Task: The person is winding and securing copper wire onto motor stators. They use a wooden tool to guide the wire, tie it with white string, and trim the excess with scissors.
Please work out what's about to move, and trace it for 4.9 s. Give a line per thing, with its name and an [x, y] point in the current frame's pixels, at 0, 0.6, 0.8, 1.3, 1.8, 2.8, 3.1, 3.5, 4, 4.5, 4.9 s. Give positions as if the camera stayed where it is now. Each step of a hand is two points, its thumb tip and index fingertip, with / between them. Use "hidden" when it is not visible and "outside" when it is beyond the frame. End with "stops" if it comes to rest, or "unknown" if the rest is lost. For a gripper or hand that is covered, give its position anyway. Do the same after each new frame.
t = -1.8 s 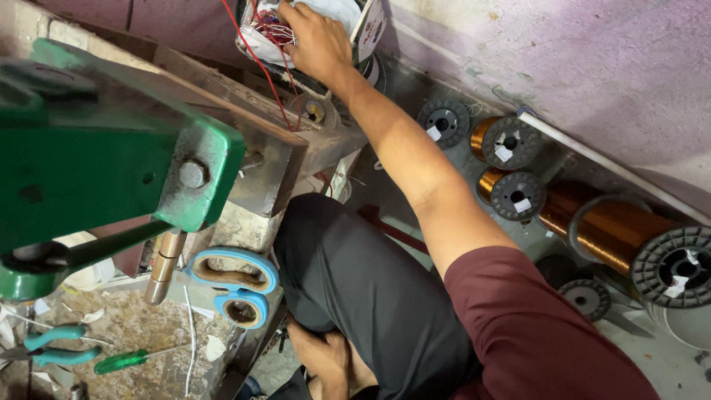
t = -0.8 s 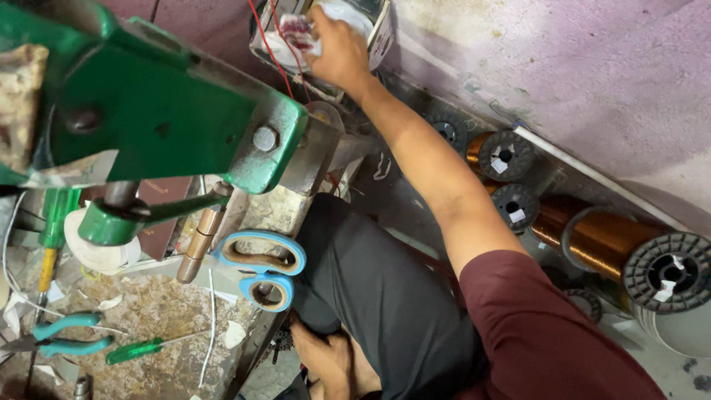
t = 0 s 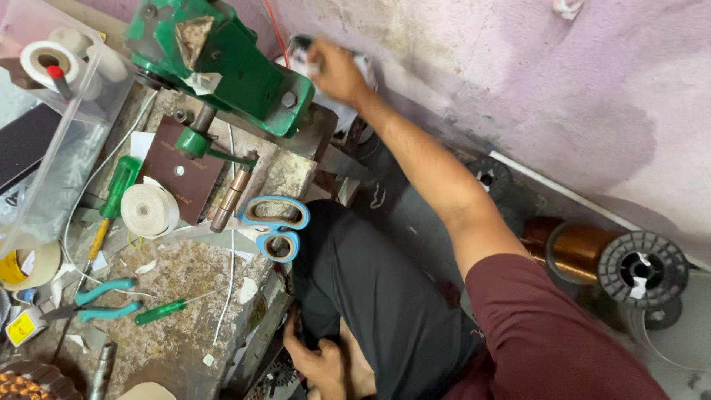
worn cardboard box: [339, 87] [345, 92] [358, 97] [436, 109] [332, 312] [297, 345] stops
white plastic bag of colored wires: [328, 80] [353, 84] [364, 97] [439, 119] [345, 294] [290, 336] [301, 340] [280, 371] [313, 326] [315, 319] [314, 315]
left hand: [323, 342]/[295, 315] [330, 336]/[305, 308] [328, 333]/[306, 307] [335, 322]/[322, 310] [287, 386]/[276, 361] [283, 336]/[267, 327] [272, 342]/[247, 347] [246, 351]/[230, 357] [265, 339]/[240, 340] [248, 348]/[221, 346] [253, 342]/[234, 342]
right hand: [311, 75]/[309, 61] [358, 120]/[364, 84] [362, 119]/[382, 97] [477, 145]/[496, 105] [438, 238]/[421, 205] [327, 355]/[305, 367] [319, 312]/[298, 317] [306, 335]/[294, 337] [308, 307]/[286, 291] [307, 285]/[295, 279] [313, 285]/[305, 281]

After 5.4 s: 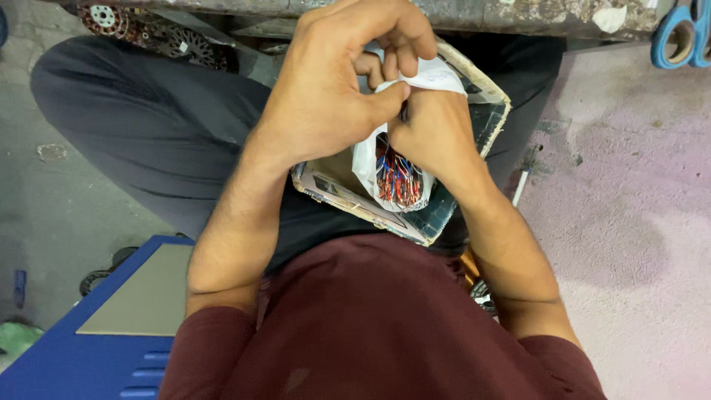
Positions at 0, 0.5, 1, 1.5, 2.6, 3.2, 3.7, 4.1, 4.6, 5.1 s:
worn cardboard box: [402, 142] [402, 142] [400, 141] [368, 181] [500, 140] [550, 159] stops
white plastic bag of colored wires: [402, 139] [409, 134] [410, 136] [420, 185] [523, 136] [546, 138] [546, 138] hidden hidden hidden
small bunch of red, white and black lead wires: hidden [440, 154] [654, 172] [475, 236] hidden [596, 176] [360, 181] [228, 183] [148, 154] [185, 197]
left hand: [398, 82]/[421, 57] [411, 151]/[436, 126] [395, 197]/[428, 160] [326, 186]/[327, 134] [562, 187]/[580, 176] [475, 208]/[480, 164] [347, 185]/[345, 172] [225, 194]/[230, 191] [176, 195]/[205, 193] [186, 186]/[205, 176]
right hand: [391, 105]/[393, 95] [453, 153]/[460, 144] [676, 170]/[701, 161] [480, 229]/[486, 229] [544, 164]/[554, 166] [592, 183]/[600, 181] [388, 184]/[395, 170] [267, 170]/[261, 155] unknown

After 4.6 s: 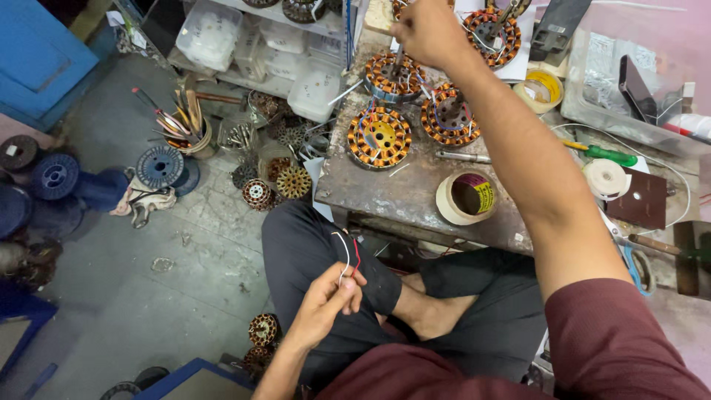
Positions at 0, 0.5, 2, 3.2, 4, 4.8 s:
small bunch of red, white and black lead wires: [348, 256] [348, 285] [464, 270] [509, 210] [506, 208] [499, 213]
copper-wound stator with steel shaft: [393, 76] [412, 58] [503, 197] [509, 189] [505, 188] [499, 191]
left hand: [352, 279]/[361, 285] [353, 278]/[363, 276] [484, 275]/[478, 273] [517, 207]/[515, 201] [513, 212]/[511, 203] [510, 214]/[509, 210]
right hand: [387, 29]/[401, 29] [454, 5]/[458, 20] [502, 279]/[506, 271] [525, 200]/[532, 193] [524, 199]/[528, 194] [515, 201]/[524, 191]

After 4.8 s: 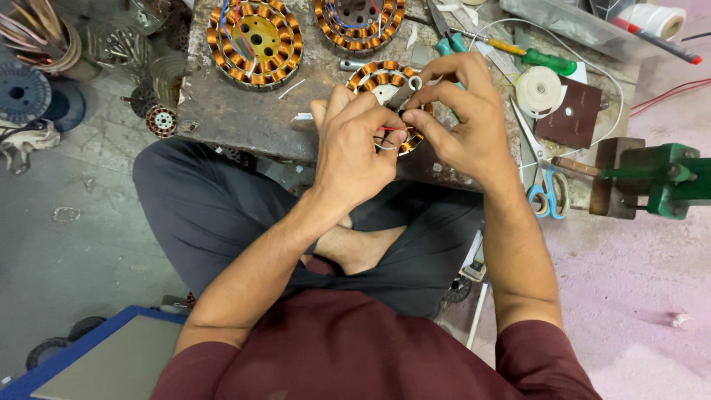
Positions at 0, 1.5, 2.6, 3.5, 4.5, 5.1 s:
small bunch of red, white and black lead wires: [389, 134] [385, 138] [376, 138] [369, 153] [365, 152] [361, 157]
copper-wound stator with steel shaft: [386, 106] [374, 106] [364, 97] [354, 92] [350, 89] [349, 88]
left hand: [402, 135]/[399, 130] [394, 135]/[390, 132] [388, 132]/[381, 127] [385, 129]/[380, 118] stops
right hand: [410, 117]/[417, 104] [421, 140]/[410, 131] [404, 138]/[404, 127] [402, 127]/[403, 117] stops

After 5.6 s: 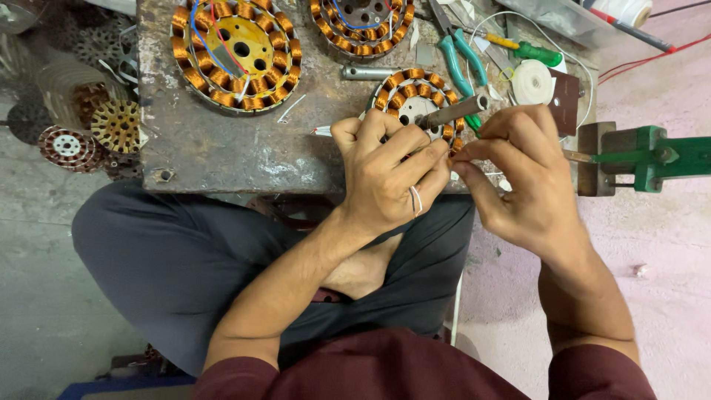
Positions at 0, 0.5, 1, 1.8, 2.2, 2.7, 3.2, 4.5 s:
small bunch of red, white and black lead wires: [419, 191] [419, 195] [418, 193] [412, 195] [437, 170] [432, 174] [421, 198] [420, 177]
copper-wound stator with steel shaft: [416, 113] [420, 114] [419, 109] [419, 121] [429, 130] [434, 126] [436, 133] [447, 146]
blue-handled scissors: hidden hidden hidden [540, 153] [551, 162] [513, 273] [485, 264] [544, 170]
left hand: [447, 153]/[446, 144] [448, 154]/[448, 144] [450, 153]/[450, 143] [446, 163]/[444, 156] [458, 149]/[449, 142] [455, 163]/[452, 154] [456, 170]/[456, 165] [441, 191]/[435, 151]
right hand: [463, 165]/[466, 154] [464, 167]/[469, 154] [460, 162]/[469, 152] [532, 174]/[541, 167] [538, 166]/[554, 148] [550, 307]/[481, 302] [527, 295]/[471, 311] [534, 203]/[547, 191]

